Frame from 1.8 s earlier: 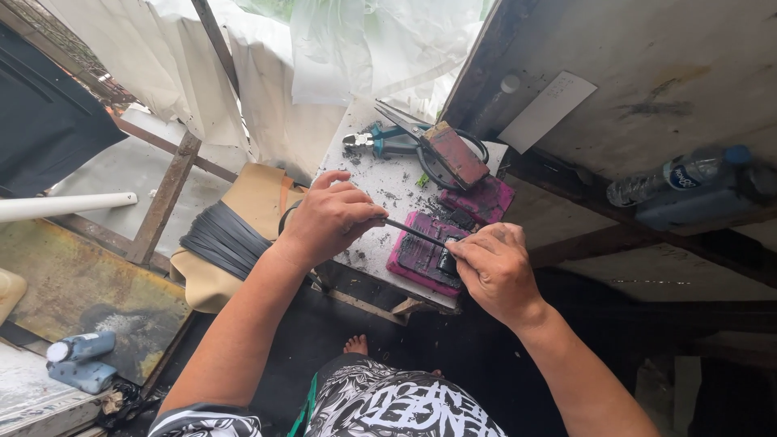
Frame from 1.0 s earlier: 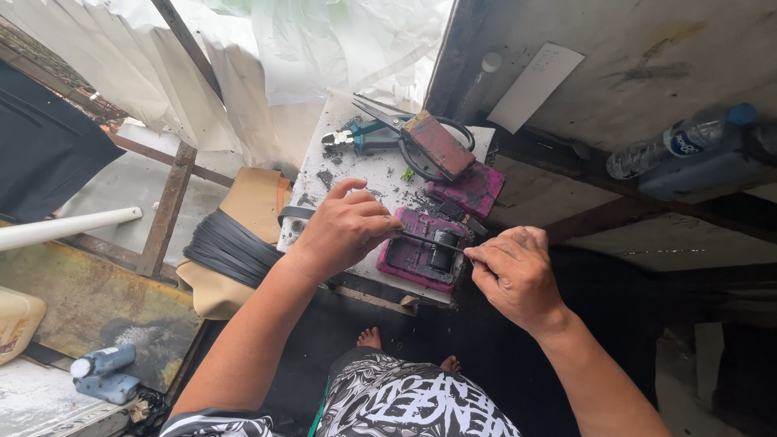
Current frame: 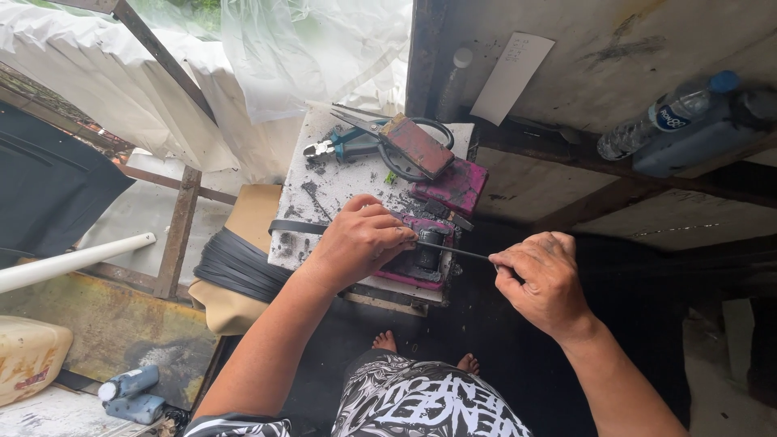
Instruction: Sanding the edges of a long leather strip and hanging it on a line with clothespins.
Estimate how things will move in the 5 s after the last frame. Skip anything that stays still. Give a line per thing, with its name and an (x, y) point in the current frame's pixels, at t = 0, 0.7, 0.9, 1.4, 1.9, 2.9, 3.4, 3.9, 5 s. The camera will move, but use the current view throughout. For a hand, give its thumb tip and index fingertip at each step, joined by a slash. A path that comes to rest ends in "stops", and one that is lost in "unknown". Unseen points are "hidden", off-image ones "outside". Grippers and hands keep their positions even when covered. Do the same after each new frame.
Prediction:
long black leather strip: (444, 248) (464, 253) (469, 255) (494, 261) (509, 254) (489, 291) (413, 242) (400, 235) (374, 228)
left hand: (409, 243)/(412, 238) (413, 242)/(412, 239) (413, 243)/(412, 240) (415, 241)/(413, 240) (419, 246)/(413, 241) (478, 293)/(472, 288) (385, 240)/(390, 231) (374, 233)/(373, 225) (314, 211)/(310, 209)
right hand: (503, 260)/(494, 261) (569, 277)/(562, 279) (598, 285)/(593, 286) (665, 305)/(659, 304) (665, 308)/(659, 293) (522, 300)/(504, 290) (462, 256)/(450, 250) (453, 249)/(440, 246) (457, 248)/(443, 246)

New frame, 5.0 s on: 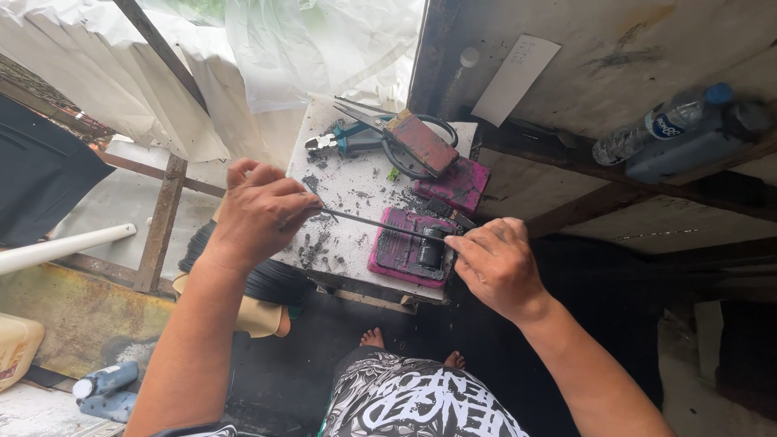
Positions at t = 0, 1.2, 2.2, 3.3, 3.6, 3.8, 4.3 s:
long black leather strip: (379, 225) (499, 259) (494, 279) (386, 228) (417, 237) (442, 243) (494, 258)
left hand: (317, 206)/(313, 204) (437, 245)/(435, 242) (482, 271)/(477, 265) (321, 211)/(322, 206) (351, 220)/(351, 218) (373, 226)/(370, 225) (420, 242)/(419, 242)
right hand: (462, 246)/(450, 244) (580, 285)/(571, 277) (524, 284)/(505, 275) (471, 250)/(460, 245) (503, 259)/(491, 256) (526, 264)/(514, 263) (582, 281)/(567, 277)

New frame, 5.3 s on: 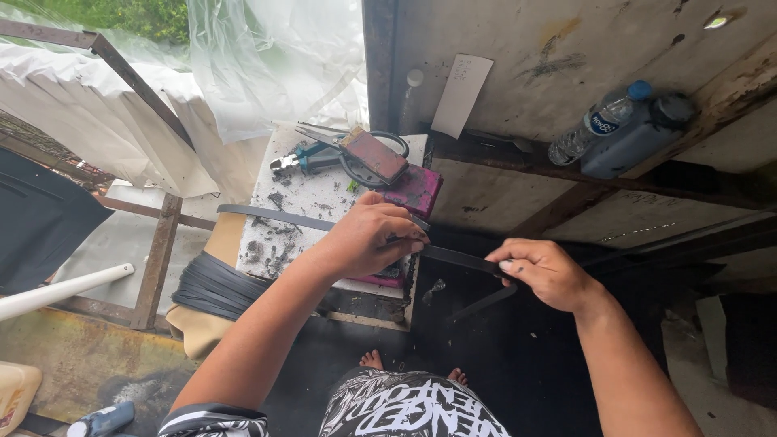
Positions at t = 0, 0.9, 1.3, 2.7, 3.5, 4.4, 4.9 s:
long black leather strip: (459, 259) (354, 230) (349, 231) (469, 255) (462, 263) (348, 231) (355, 232)
left hand: (425, 246)/(420, 242) (285, 220)/(287, 210) (286, 219)/(284, 213) (399, 244)/(395, 240) (425, 243)/(418, 241) (254, 215)/(256, 206) (267, 217)/(266, 213)
right hand: (505, 265)/(487, 269) (432, 245)/(421, 241) (419, 244)/(410, 241) (539, 270)/(529, 260) (498, 266)/(480, 265) (443, 247)/(435, 246) (449, 247)/(442, 246)

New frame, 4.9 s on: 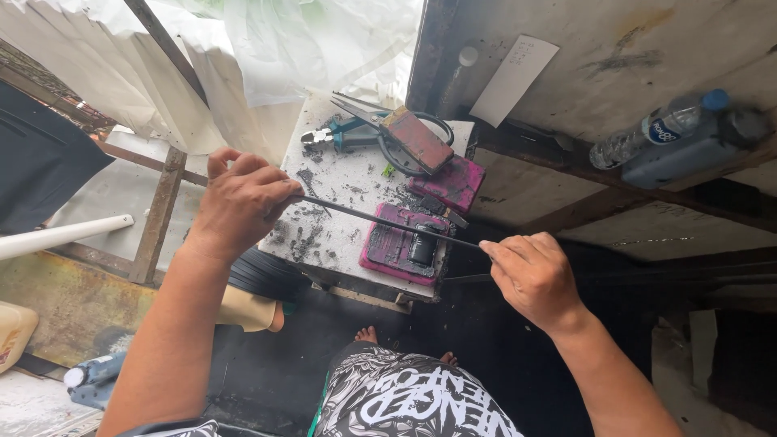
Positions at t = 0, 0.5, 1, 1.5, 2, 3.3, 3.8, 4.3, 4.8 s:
long black leather strip: (391, 223) (444, 240) (499, 261) (512, 265) (538, 274) (703, 312) (720, 292) (693, 265) (576, 316)
left hand: (296, 195)/(295, 191) (348, 210)/(341, 209) (399, 227)/(391, 233) (399, 227)/(384, 234) (431, 235)/(423, 237) (579, 309)/(573, 314) (579, 307)/(574, 312) (549, 295)/(542, 300) (447, 260)/(442, 262)
right hand: (492, 251)/(484, 250) (546, 267)/(535, 266) (599, 290)/(585, 287) (612, 300)/(601, 295) (641, 313)/(633, 309) outside outside outside (690, 368)/(678, 354)

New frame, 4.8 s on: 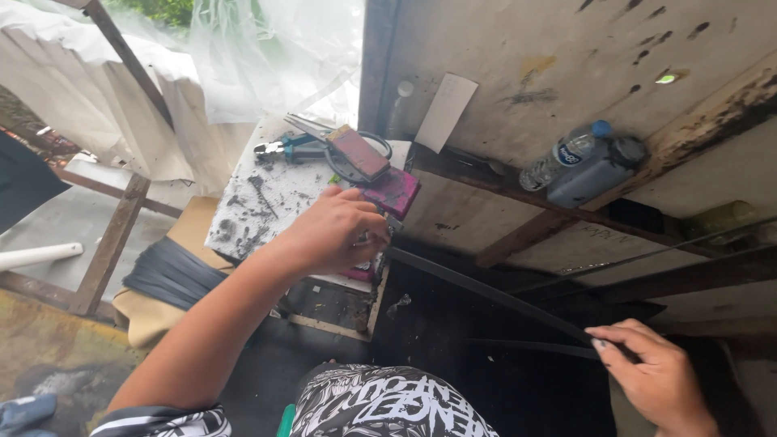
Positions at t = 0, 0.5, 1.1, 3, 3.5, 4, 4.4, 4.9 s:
long black leather strip: (498, 297) (443, 270) (462, 277) (633, 355) outside outside outside outside
left hand: (384, 246)/(380, 249) (330, 214)/(325, 226) (353, 229)/(353, 239) unknown
right hand: (599, 345)/(589, 333) (526, 314)/(520, 303) (553, 319)/(547, 309) (689, 435)/(686, 422) outside outside outside outside

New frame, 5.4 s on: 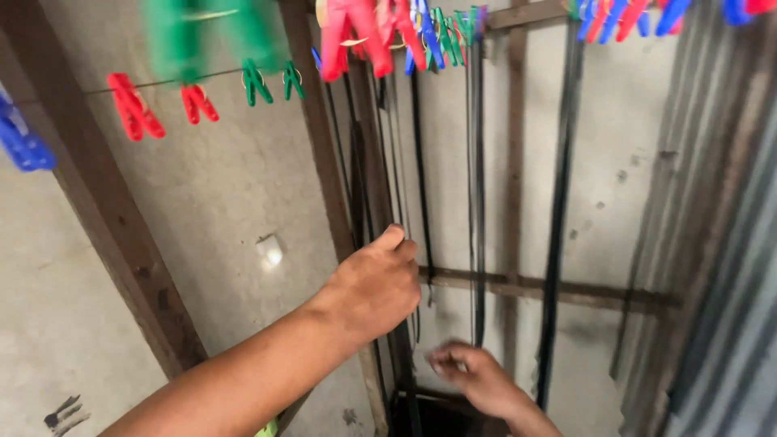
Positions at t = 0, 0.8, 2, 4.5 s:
long black leather strip: (409, 370) (374, 258) (321, 203) (323, 201)
left hand: (389, 297)/(378, 301) (347, 165)/(347, 168) (283, 70)/(281, 64) (298, 67)/(271, 76)
right hand: (435, 367)/(429, 365) (350, 209)/(349, 202) (296, 135)/(293, 127) unknown

